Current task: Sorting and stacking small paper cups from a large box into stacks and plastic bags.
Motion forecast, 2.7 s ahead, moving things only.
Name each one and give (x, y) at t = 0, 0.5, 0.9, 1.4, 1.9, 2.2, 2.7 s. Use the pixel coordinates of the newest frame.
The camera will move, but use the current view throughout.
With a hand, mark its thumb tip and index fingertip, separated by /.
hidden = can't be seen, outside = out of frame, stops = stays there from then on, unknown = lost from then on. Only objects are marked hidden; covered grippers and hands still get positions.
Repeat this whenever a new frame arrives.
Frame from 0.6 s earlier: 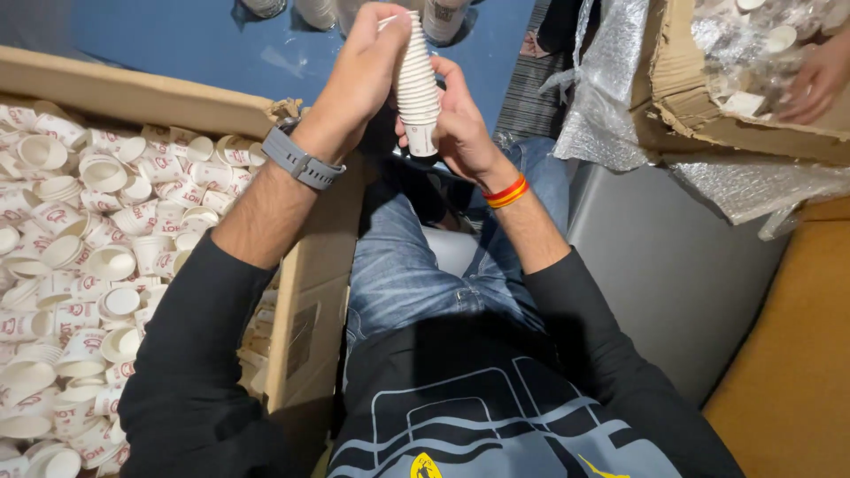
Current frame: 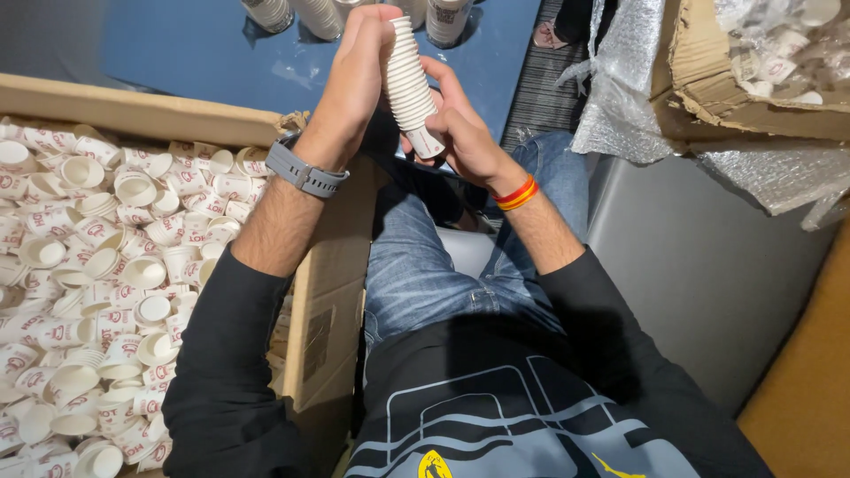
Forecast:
left hand: (379, 29)/(397, 17) (383, 28)/(400, 22) (387, 36)/(404, 24) (392, 39)/(407, 29) (393, 40)/(410, 29) (403, 43)/(417, 31) (404, 45)/(419, 31)
right hand: (427, 117)/(413, 58) (428, 114)/(414, 62) (431, 112)/(417, 61) (431, 107)/(419, 64) (433, 101)/(420, 67) (436, 98)/(414, 72) (437, 96)/(414, 71)

